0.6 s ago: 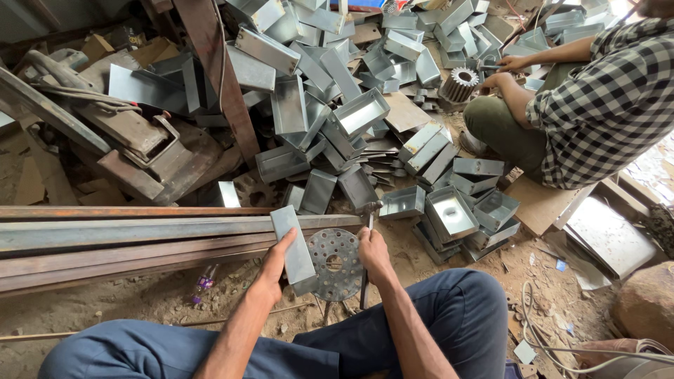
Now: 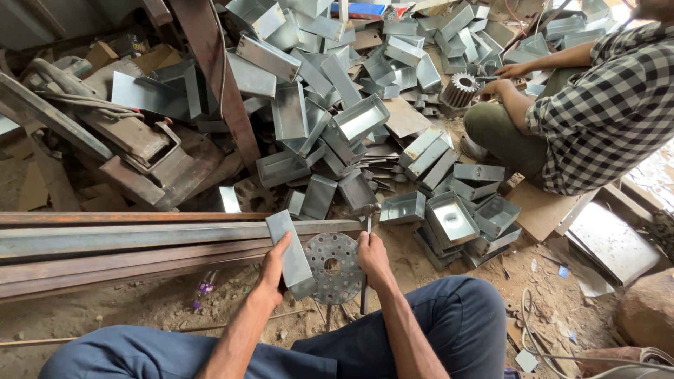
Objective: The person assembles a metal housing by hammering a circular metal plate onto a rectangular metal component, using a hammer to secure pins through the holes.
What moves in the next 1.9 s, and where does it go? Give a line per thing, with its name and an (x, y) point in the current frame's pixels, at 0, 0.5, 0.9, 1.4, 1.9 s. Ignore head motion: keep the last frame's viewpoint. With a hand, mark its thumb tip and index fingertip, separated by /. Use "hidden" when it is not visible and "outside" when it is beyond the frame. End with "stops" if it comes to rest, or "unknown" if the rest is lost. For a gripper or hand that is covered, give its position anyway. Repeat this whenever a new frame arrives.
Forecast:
small dark-handled hammer: (366, 255) (365, 255) (361, 261) (371, 252) (380, 240)
right hand: (364, 232)/(363, 244) (360, 232)/(357, 243) (354, 237)/(358, 247) (362, 229)/(364, 237) (381, 218)/(372, 227)

